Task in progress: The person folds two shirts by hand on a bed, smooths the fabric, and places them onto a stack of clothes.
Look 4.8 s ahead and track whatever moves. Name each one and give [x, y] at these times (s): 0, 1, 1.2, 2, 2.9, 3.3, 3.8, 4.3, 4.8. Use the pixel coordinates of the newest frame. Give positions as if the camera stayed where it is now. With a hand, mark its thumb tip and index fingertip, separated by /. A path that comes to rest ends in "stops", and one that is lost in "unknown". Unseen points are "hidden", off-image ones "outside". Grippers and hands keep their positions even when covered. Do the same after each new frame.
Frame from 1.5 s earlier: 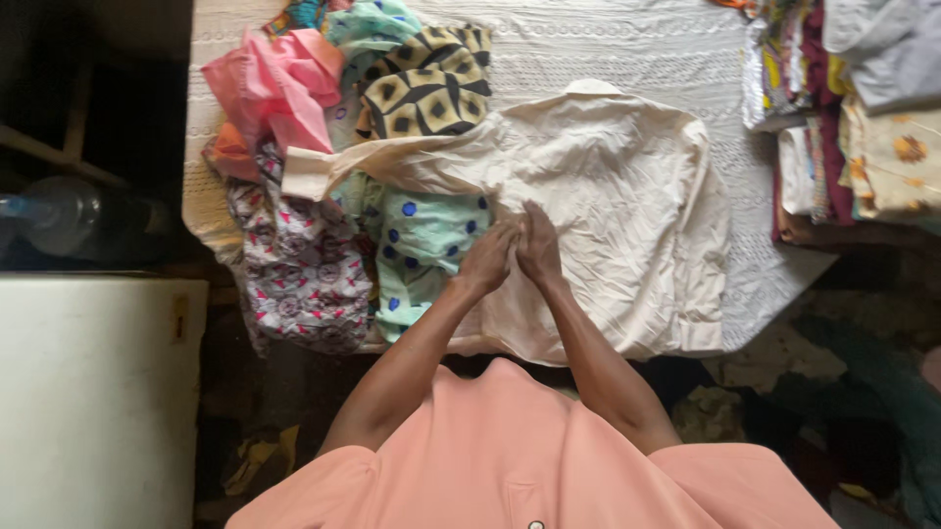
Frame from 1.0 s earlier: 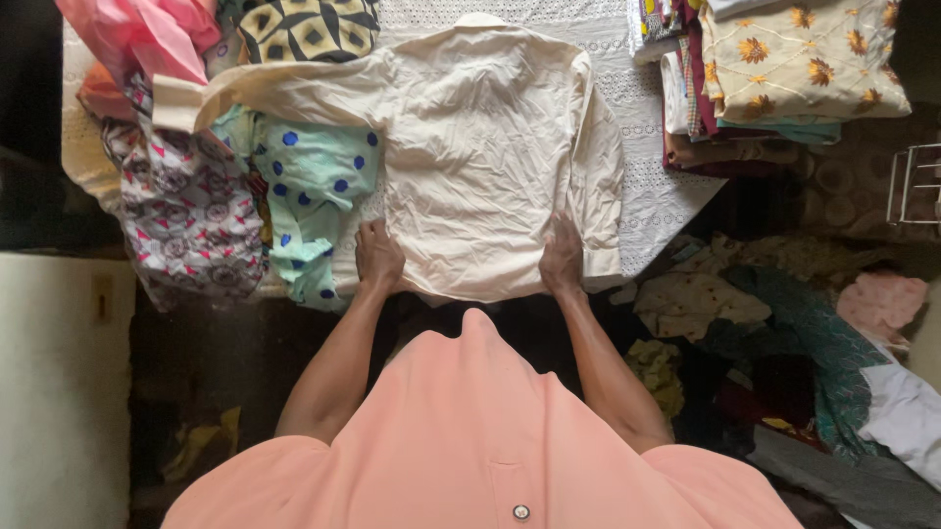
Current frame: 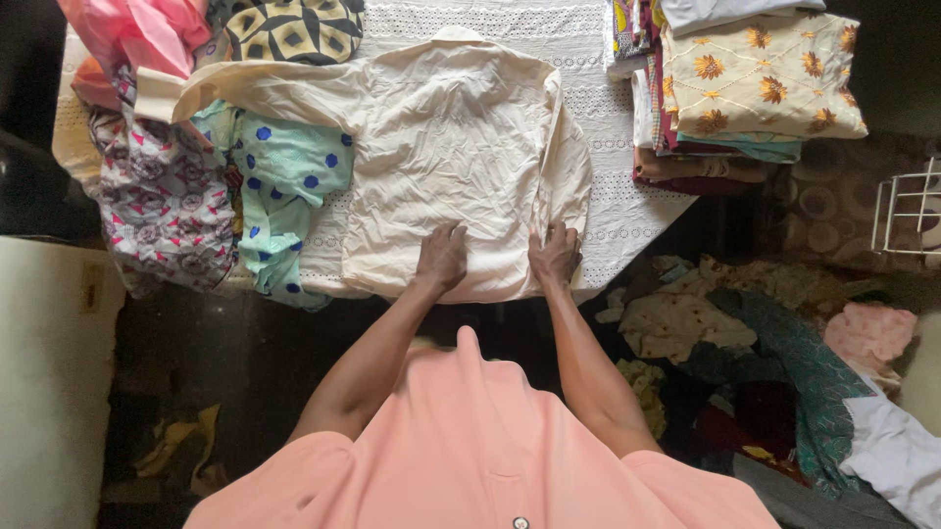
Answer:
cream long-sleeved collared shirt: [453, 165] [437, 134] [422, 131] [407, 145] [423, 156] [434, 153] [406, 149] [408, 167] [425, 162]
left hand: [461, 246]/[461, 226] [549, 101]/[558, 111] [547, 74]/[541, 86] [391, 19]/[399, 29] [491, 81]/[479, 52] [494, 56]/[488, 45] [437, 188]/[454, 172] [440, 207]/[440, 199] [465, 265]/[468, 270]
right hand: [532, 236]/[552, 228] [537, 126]/[540, 122] [539, 169]/[549, 170] [469, 183]/[476, 185] [440, 178]/[456, 168] [445, 179]/[457, 165] [440, 199]/[455, 177] [430, 256]/[448, 240] [485, 287]/[489, 272]

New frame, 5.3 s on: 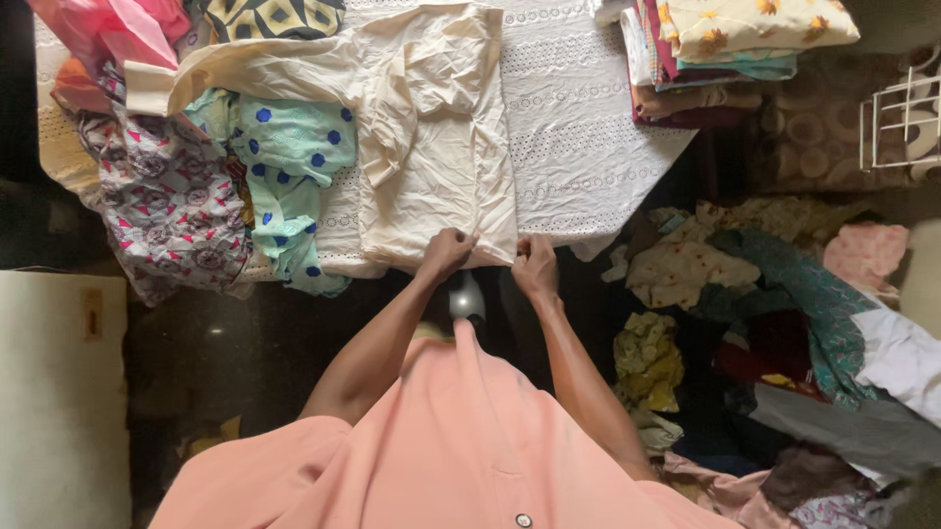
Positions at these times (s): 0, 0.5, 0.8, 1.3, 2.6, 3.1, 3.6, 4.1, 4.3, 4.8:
cream long-sleeved collared shirt: [435, 135] [427, 114] [396, 100] [363, 93] [419, 84] [418, 106] [422, 101] [433, 115] [435, 115] [426, 97]
left hand: [479, 238]/[466, 256] [395, 180]/[381, 157] [315, 135]/[304, 124] [303, 120]/[258, 86] [458, 34]/[449, 23] [483, 93]/[467, 61] [415, 49]/[430, 51] [432, 78]/[424, 80] [430, 81]/[417, 80] [344, 32]/[332, 20]
right hand: [522, 253]/[522, 245] [461, 178]/[460, 170] [388, 135]/[392, 129] [293, 90]/[305, 100] outside [556, 28]/[547, 41] [422, 47]/[430, 13] [452, 58]/[462, 18] [454, 63]/[468, 22] [444, 62]/[447, 34]

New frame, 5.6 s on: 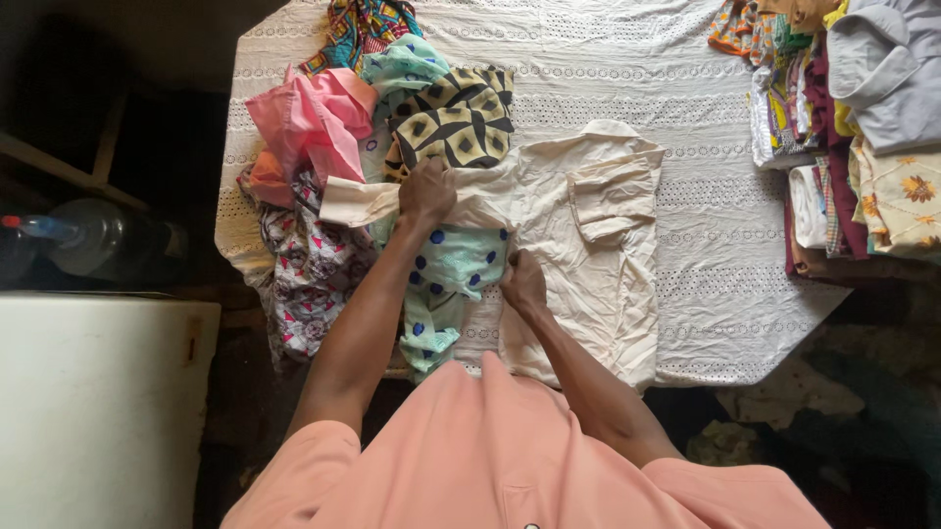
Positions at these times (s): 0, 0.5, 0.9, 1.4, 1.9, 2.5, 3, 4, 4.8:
cream long-sleeved collared shirt: [576, 247] [580, 247] [580, 249] [599, 257] [605, 263] [602, 263] [607, 260] [615, 230] [601, 230]
left hand: [455, 172]/[442, 175] [507, 139]/[500, 142] [605, 138]/[601, 142] [677, 187]/[666, 186] [532, 319]/[530, 316] [563, 375]/[554, 368] [550, 371]/[537, 367] [579, 209]/[555, 200] [598, 213]/[592, 195]
right hand: [508, 264]/[513, 257] [515, 259]/[519, 258] [542, 266]/[549, 268] [571, 287]/[576, 284] [567, 310]/[576, 297] [576, 362]/[576, 352] [585, 370]/[596, 358] [666, 249]/[667, 230] [623, 201]/[647, 189]

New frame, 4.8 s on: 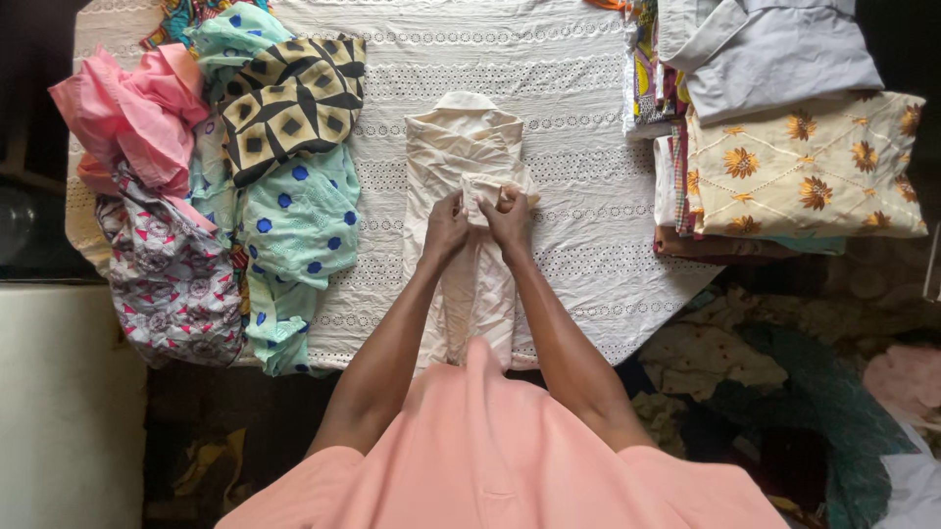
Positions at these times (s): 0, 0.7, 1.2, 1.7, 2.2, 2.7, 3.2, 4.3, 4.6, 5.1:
cream long-sleeved collared shirt: [468, 228] [475, 234] [482, 246] [480, 246] [448, 238] [447, 232] [438, 235] [474, 239] [473, 244] [463, 257]
left hand: [465, 210]/[461, 192] [487, 208]/[484, 191] [490, 217]/[483, 191] [485, 221]/[483, 201] [445, 201]/[417, 162] [358, 179]/[368, 176] [398, 179]/[379, 149] [426, 278]/[404, 267] [423, 317]/[415, 312] [428, 371]/[429, 361]
right hand: [480, 199]/[513, 185] [640, 221]/[649, 217] [632, 284]/[656, 277] [617, 260]/[622, 260] [419, 156]/[436, 155] [420, 193]/[442, 155] [428, 194]/[456, 150] [530, 285]/[540, 267] [523, 308]/[534, 303] [495, 372]/[499, 361]

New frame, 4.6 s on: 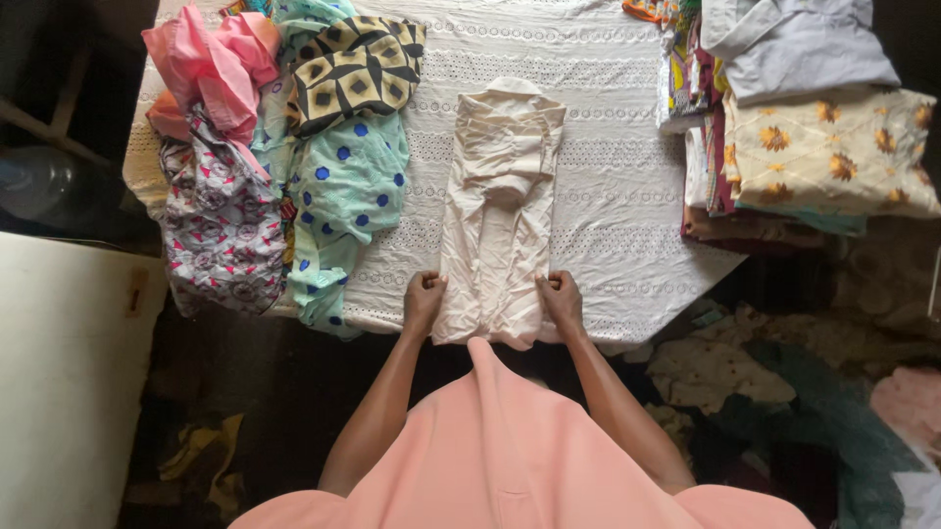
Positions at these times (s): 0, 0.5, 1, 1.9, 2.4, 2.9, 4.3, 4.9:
cream long-sleeved collared shirt: [500, 213] [491, 220] [484, 223] [496, 180] [499, 177] [505, 244] stops
left hand: [446, 277]/[437, 275] [446, 326]/[447, 320] [436, 277]/[445, 264] [466, 278]/[463, 250] [448, 270]/[456, 242] [446, 304]/[451, 287] [500, 246]/[492, 220] [473, 260]/[475, 260]
right hand: [541, 277]/[551, 276] [511, 334]/[514, 328] [533, 300]/[542, 283] [494, 286]/[504, 251] [523, 261]/[512, 248] [546, 306]/[543, 290] [513, 250]/[543, 226] [505, 296]/[495, 247]

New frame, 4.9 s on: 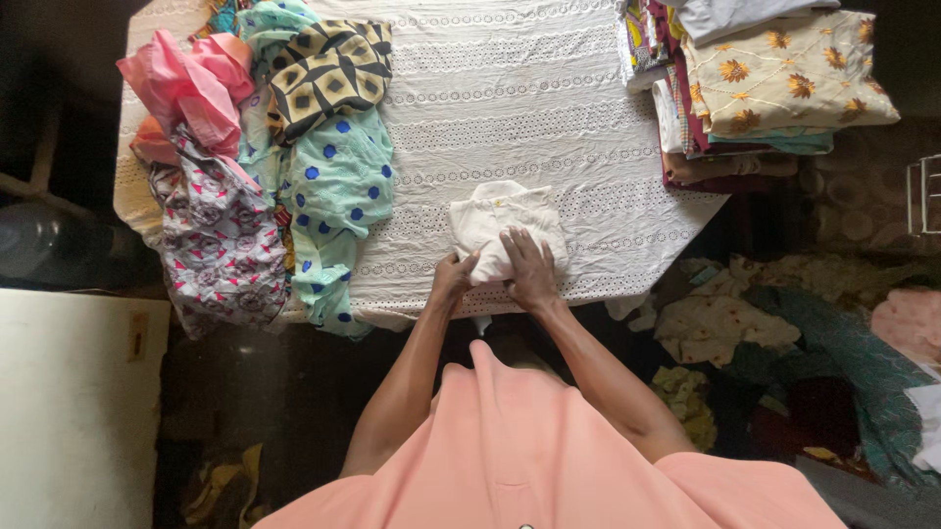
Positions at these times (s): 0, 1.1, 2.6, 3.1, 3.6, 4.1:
cream long-sleeved collared shirt: [507, 229] [846, 265] outside outside outside outside
left hand: [477, 250]/[479, 251] [732, 263]/[723, 251] outside outside outside [656, 65]/[630, 63]
right hand: [513, 280]/[498, 234] [792, 293]/[790, 265] outside outside outside [745, 52]/outside

